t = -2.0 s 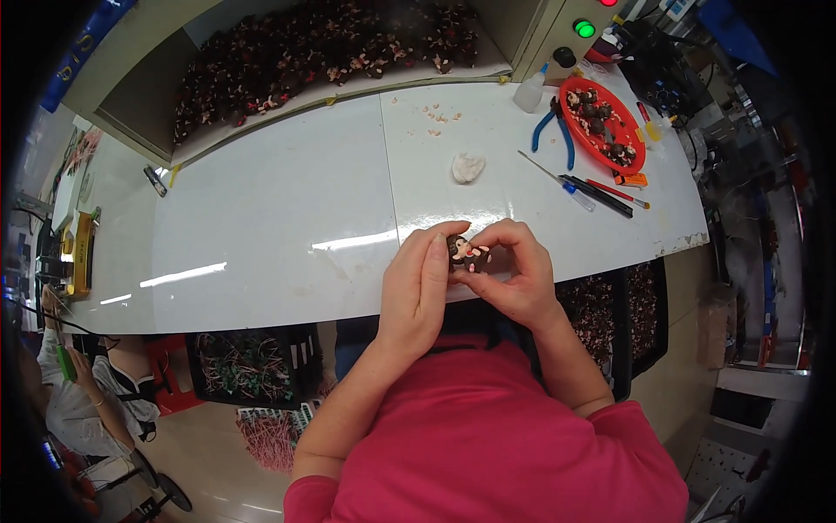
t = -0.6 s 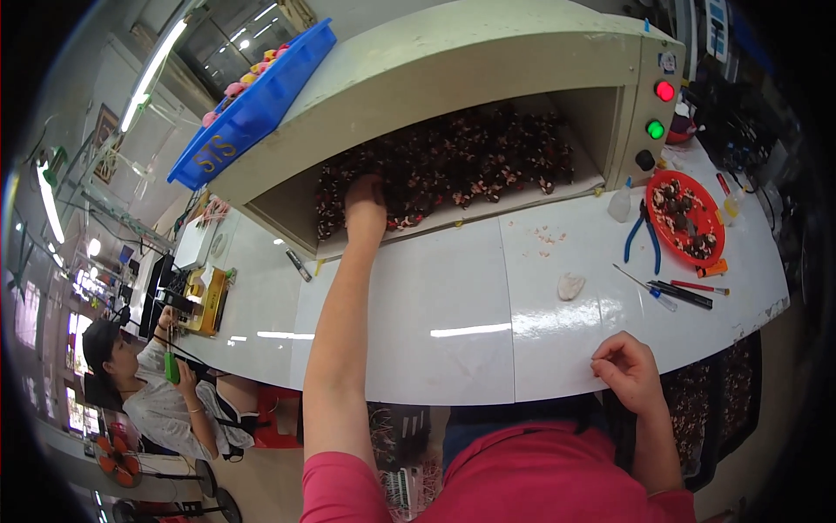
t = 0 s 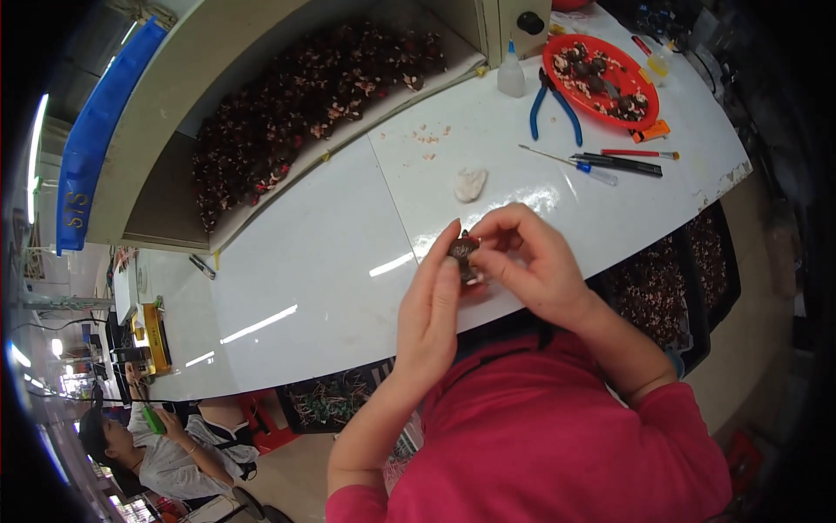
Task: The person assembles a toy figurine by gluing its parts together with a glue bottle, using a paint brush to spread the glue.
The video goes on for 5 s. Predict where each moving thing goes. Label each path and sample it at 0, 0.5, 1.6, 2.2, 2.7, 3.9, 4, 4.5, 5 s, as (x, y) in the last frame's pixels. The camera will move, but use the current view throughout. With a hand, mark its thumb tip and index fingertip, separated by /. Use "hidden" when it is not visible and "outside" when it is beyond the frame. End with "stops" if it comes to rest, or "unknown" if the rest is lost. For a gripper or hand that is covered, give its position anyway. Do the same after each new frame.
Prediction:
brown monkey figurine: (465, 256) (468, 278) (481, 286) stops
left hand: (455, 264)/(464, 232) (458, 289)/(443, 247) (470, 302)/(464, 251) (473, 309)/(461, 255) (476, 312)/(460, 254) (457, 294)/(464, 257) stops
right hand: (481, 256)/(477, 233) (485, 308)/(489, 274) (486, 312)/(495, 283) (487, 315)/(495, 290) (488, 313)/(496, 291) (484, 319)/(493, 284) (483, 319)/(494, 282) (488, 318)/(497, 287) (487, 315)/(495, 290)

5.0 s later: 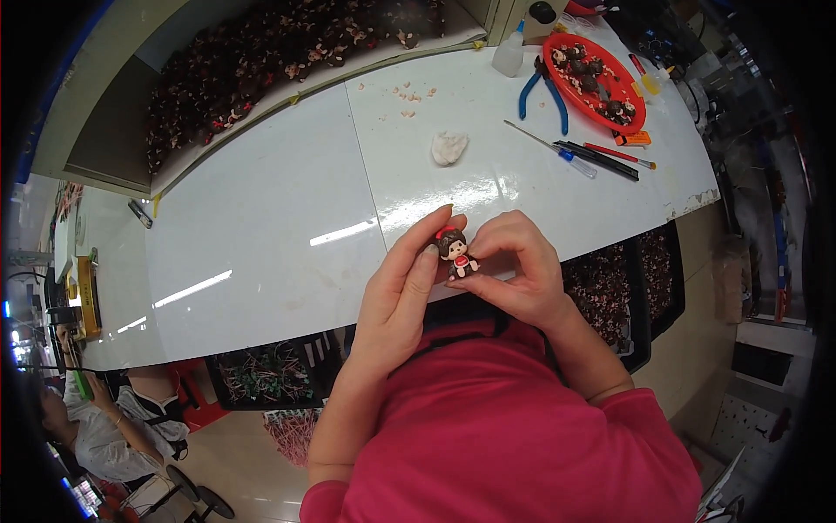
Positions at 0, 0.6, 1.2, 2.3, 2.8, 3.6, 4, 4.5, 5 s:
brown monkey figurine: (457, 254) (453, 259) (452, 261) (457, 265) (450, 253) (441, 232) (446, 207) (400, 283) (397, 303)
translucent glue bottle with blue tip: (509, 54) (509, 54) (509, 54) (509, 54) (509, 54) hidden hidden (568, 214) (551, 280)
left hand: (427, 251)/(444, 209) (431, 258)/(442, 225) (434, 261)/(440, 232) (429, 244)/(457, 243) (468, 257)/(467, 229) (468, 238)/(438, 205) (479, 212)/(441, 184) (434, 305)/(399, 229) (425, 336)/(407, 256)
right hand: (459, 283)/(477, 253) (455, 284)/(469, 260) (453, 288)/(472, 255) (456, 286)/(471, 242) (460, 280)/(471, 247) (516, 44)/(519, 28) (520, 29)/(512, 23) (524, 241)/(534, 192) (525, 343)/(548, 261)

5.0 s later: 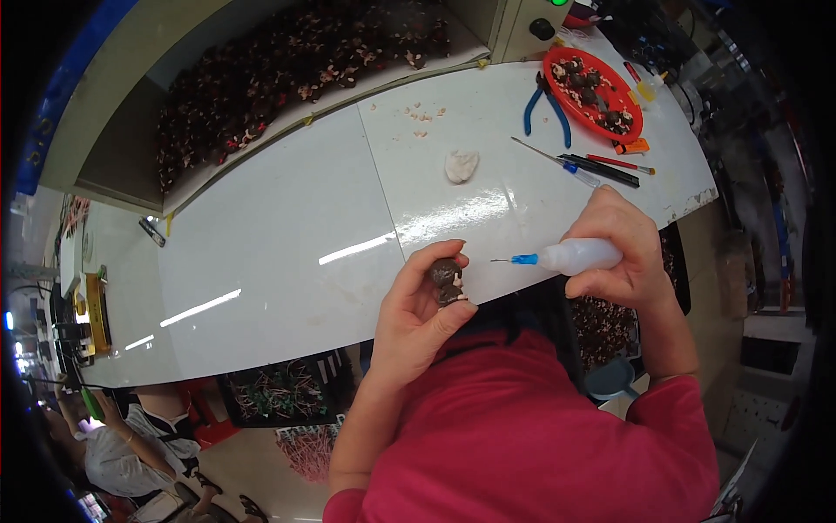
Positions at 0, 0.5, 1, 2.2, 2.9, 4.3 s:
brown monkey figurine: (448, 281) (399, 317) (430, 302) (458, 254) (480, 253) (492, 244)
translucent glue bottle with blue tip: (575, 256) (509, 299) (532, 289) (539, 243) (507, 66) (507, 75)
left hand: (476, 307)/(453, 242) (417, 342)/(407, 279) (458, 332)/(436, 260) (489, 272)/(469, 221) (512, 260)/(489, 237) (503, 247)/(481, 225)
right hand: (562, 305)/(574, 236) (491, 337)/(510, 287) (518, 326)/(536, 277) (528, 275)/(547, 230) (499, 79)/(512, 68) (476, 258)/(494, 224)

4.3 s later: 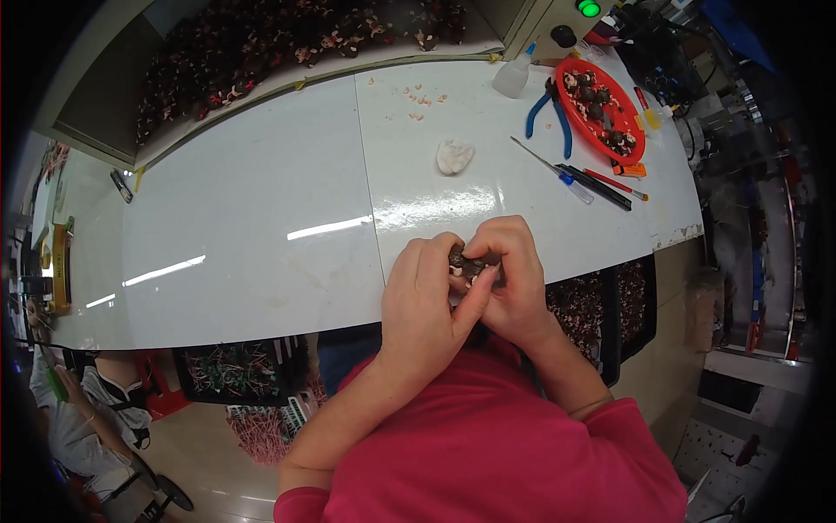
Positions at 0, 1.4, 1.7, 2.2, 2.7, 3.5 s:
brown monkey figurine: (468, 267) (494, 256) (499, 243) (510, 224) (506, 235) (500, 236)
left hand: (479, 271)/(459, 245) (497, 270)/(467, 261) (504, 261)/(476, 254) (516, 243)/(489, 238) (514, 246)/(485, 241) (508, 252)/(473, 246)
right hand: (448, 278)/(473, 248) (485, 271)/(500, 241) (490, 244)/(505, 225) (498, 228)/(513, 209) unknown

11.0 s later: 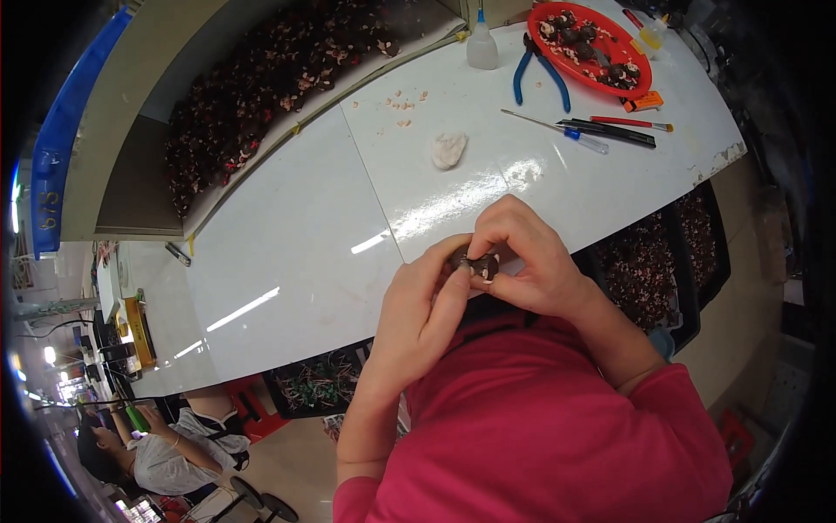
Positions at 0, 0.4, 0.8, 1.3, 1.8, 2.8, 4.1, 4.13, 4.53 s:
brown monkey figurine: (475, 264) (473, 264) (495, 252) (449, 262) (456, 274) (463, 274) (464, 270) (461, 271) (478, 264)
translucent glue bottle with blue tip: (482, 46) (482, 46) (482, 46) (482, 46) (529, 90) (553, 241) (439, 67) stops
left hand: (456, 272)/(470, 243) (461, 274)/(471, 248) (487, 260)/(485, 221) (474, 269)/(445, 224) (487, 290)/(455, 240) (495, 293)/(461, 238) (492, 279)/(464, 258) (490, 279)/(462, 259) (504, 269)/(469, 248)
right hand: (482, 270)/(480, 249) (481, 272)/(482, 245) (497, 260)/(505, 232) (511, 85)/(521, 43) (499, 119)/(497, 92) (547, 283)/(543, 224) (473, 94)/(473, 50) (483, 103)/(480, 53) (464, 285)/(472, 253)

